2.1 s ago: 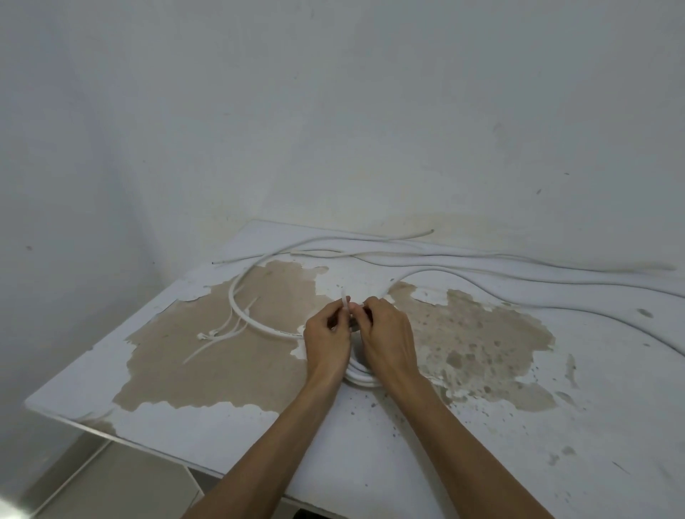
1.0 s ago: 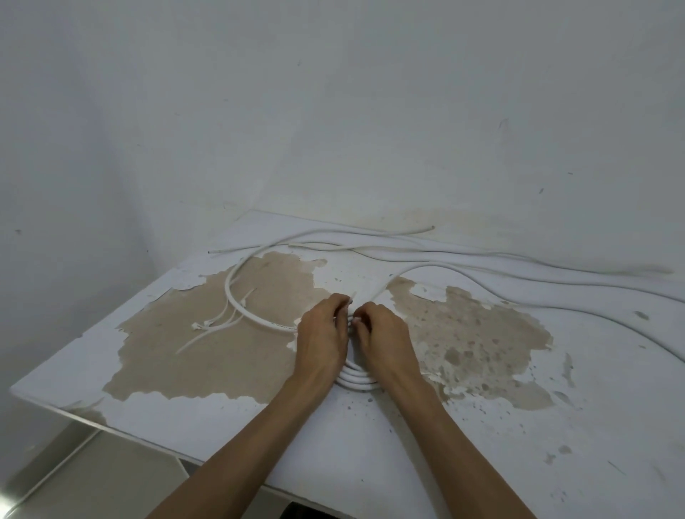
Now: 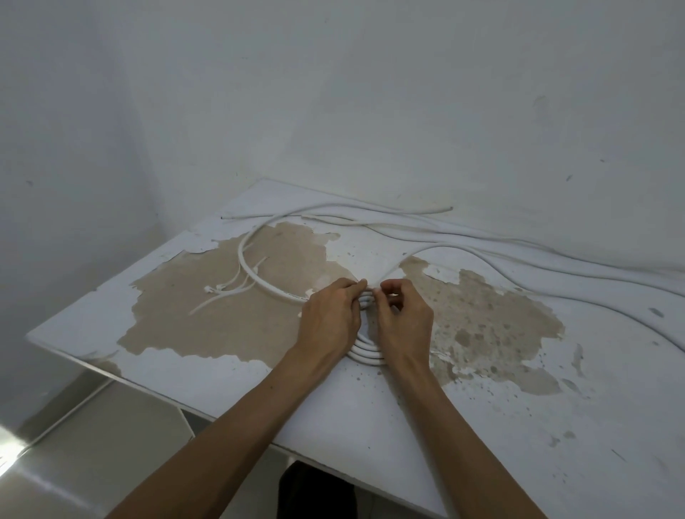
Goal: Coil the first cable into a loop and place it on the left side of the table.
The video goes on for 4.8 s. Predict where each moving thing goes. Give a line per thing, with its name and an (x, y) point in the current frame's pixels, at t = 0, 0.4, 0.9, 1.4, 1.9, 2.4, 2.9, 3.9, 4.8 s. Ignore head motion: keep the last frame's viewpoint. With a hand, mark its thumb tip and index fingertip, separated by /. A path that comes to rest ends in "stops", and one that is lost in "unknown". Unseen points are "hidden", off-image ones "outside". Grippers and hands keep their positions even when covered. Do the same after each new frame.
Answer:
large white cable coil: (365, 342) (366, 343) (367, 342) (367, 341) (369, 340) (369, 340) (371, 338) (368, 315) (191, 302)
white zip tie: (371, 290) (369, 290) (371, 290) (373, 288) (376, 283) (371, 282) (377, 283) (357, 270) (159, 252)
left hand: (356, 295)/(364, 281) (355, 294)/(365, 281) (364, 287)/(365, 281) (369, 280)/(369, 281) (368, 283)/(373, 277) (368, 281)/(372, 276) (375, 278)/(377, 282) (355, 271)/(354, 272) (168, 279)/(167, 259)
right hand: (379, 288)/(379, 286) (377, 287)/(377, 285) (379, 289)/(377, 282) (382, 288)/(375, 284) (387, 284)/(380, 285) (376, 281)/(371, 279) (385, 278)/(379, 280) (390, 290)/(407, 281) (223, 268)/(234, 280)

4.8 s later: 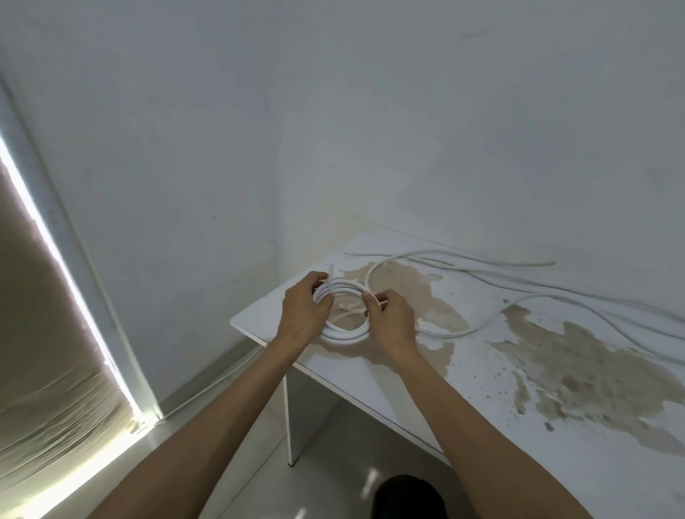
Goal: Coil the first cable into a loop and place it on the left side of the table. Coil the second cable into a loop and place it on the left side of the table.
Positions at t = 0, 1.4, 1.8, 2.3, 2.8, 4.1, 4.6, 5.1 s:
large white cable coil: (344, 311) (290, 313) stops
thick white cable: (428, 333) (401, 315) (429, 329) (505, 254) (621, 234) (588, 334) (587, 311) (574, 326)
white zip tie: (331, 273) (279, 282) stops
left hand: (330, 293)/(329, 279) (358, 294)/(359, 282) (409, 322)/(406, 303) (444, 259)/(441, 243) (499, 225)/(490, 239) (488, 289)/(508, 260) (527, 257)/(541, 262) (529, 277)/(545, 317)
right hand: (367, 290)/(369, 301) (393, 313)/(402, 301) (429, 335)/(435, 334) (528, 272)/(526, 291) (676, 318)/(671, 308) (640, 303)/(667, 287) (630, 298)/(628, 317) (602, 314)/(602, 328)

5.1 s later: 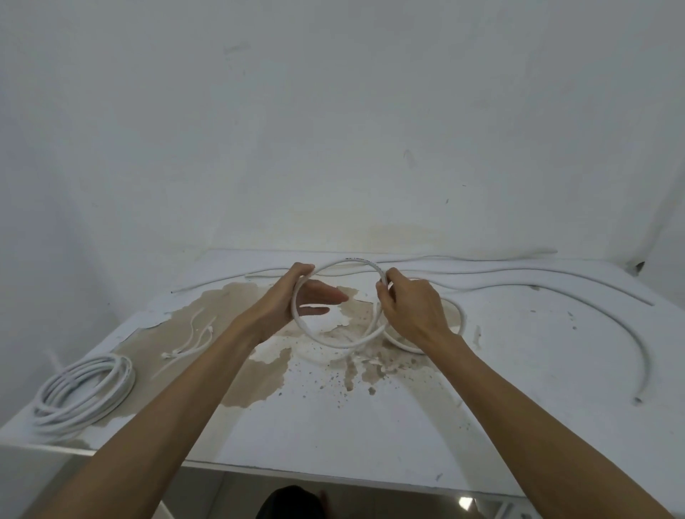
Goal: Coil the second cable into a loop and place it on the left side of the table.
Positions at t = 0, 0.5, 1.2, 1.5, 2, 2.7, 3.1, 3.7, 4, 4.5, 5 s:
thick white cable: (340, 303) (329, 306) (316, 306) (316, 302) (324, 302) (316, 280) (309, 302) (316, 306) (316, 307) (295, 329) (280, 332)
left hand: (314, 267)/(341, 298) (304, 260)/(328, 271) (291, 274)/(301, 279) (297, 265)/(309, 263) (301, 271)/(301, 270) (266, 207)/(280, 236) (295, 242)/(286, 271) (343, 319)/(320, 357) (305, 292)/(336, 334) (292, 294)/(309, 315) (278, 308)/(303, 324)
right hand: (381, 280)/(386, 290) (356, 306)/(361, 265) (328, 338)/(354, 325) (316, 334)/(342, 321) (320, 310)/(358, 329) (340, 318)/(361, 330) (349, 332)/(372, 335) (360, 288)/(348, 304) (330, 302)/(322, 316) (295, 333)/(289, 318) (277, 337)/(281, 349)

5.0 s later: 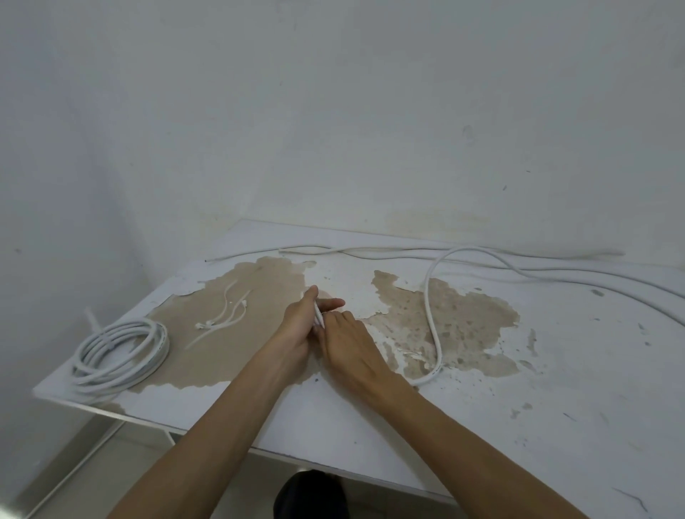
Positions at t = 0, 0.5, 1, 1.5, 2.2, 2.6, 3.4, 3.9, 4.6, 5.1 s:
thick white cable: (319, 316) (341, 316) (375, 304) (408, 309) (397, 329) (385, 314) (406, 315) (415, 284) (391, 264) (424, 266)
left hand: (318, 289)/(345, 309) (344, 265)/(316, 310) (365, 230)/(362, 279) (401, 240)/(415, 257) (397, 293)/(379, 295) (374, 281)/(358, 294) (380, 274)/(380, 292) (377, 270)/(394, 285) (354, 249)/(366, 270) (393, 240)/(416, 262)
right hand: (317, 321)/(319, 333) (343, 299)/(356, 327) (387, 257)/(378, 283) (419, 247)/(428, 284) (408, 265)/(405, 282) (400, 283)/(387, 303) (406, 275)/(411, 295) (441, 232)/(451, 280) (440, 218)/(422, 269) (469, 230)/(478, 269)

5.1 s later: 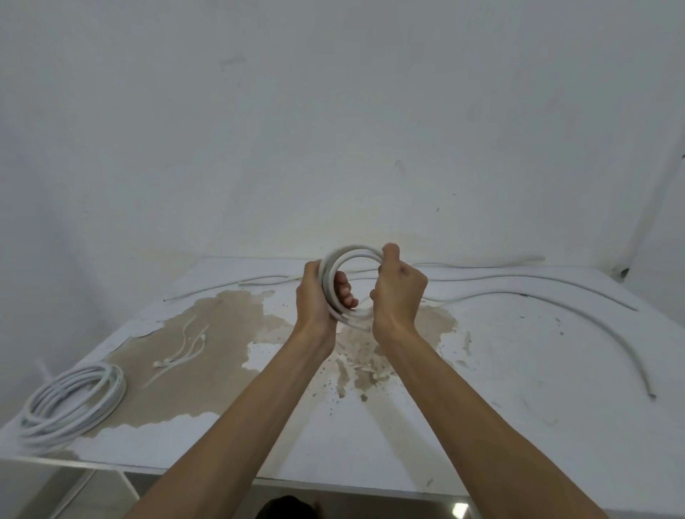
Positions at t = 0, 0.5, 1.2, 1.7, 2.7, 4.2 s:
thick white cable: (352, 285) (339, 286) (348, 311) (328, 285) (383, 283) (352, 351)
left hand: (326, 264)/(345, 282) (314, 272)/(315, 298) (343, 249)/(338, 288) (293, 266)/(295, 287) (375, 303)/(395, 310) (364, 295)/(366, 316)
right hand: (386, 251)/(394, 283) (375, 258)/(356, 288) (347, 257)/(364, 296) (364, 245)/(346, 281) (392, 268)/(399, 273) (352, 315)/(382, 263)

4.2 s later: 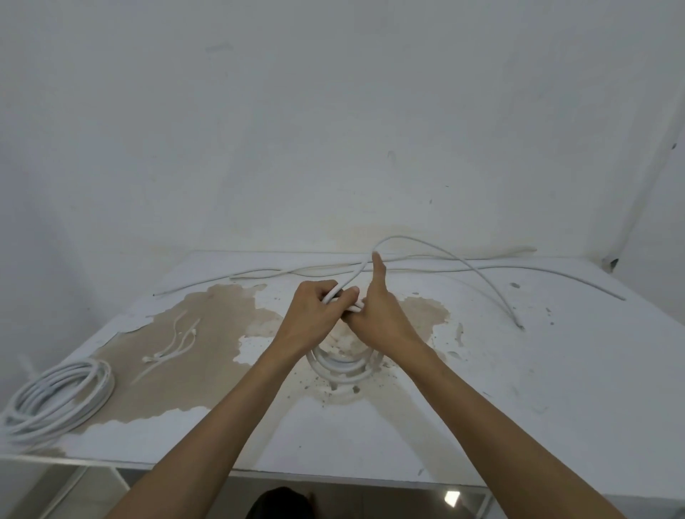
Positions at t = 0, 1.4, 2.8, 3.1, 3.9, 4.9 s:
thick white cable: (344, 342) (340, 287) (391, 248) (425, 276) (385, 310) (326, 236)
left hand: (356, 287)/(357, 308) (320, 247)/(314, 276) (351, 288)/(362, 290) (361, 282)/(372, 281) (384, 296)/(378, 293) (296, 205)/(298, 228)
right hand: (343, 307)/(373, 254) (340, 266)/(351, 274) (395, 200)/(410, 224) (422, 229)/(441, 247) (394, 253)/(391, 284) (381, 219)/(363, 232)

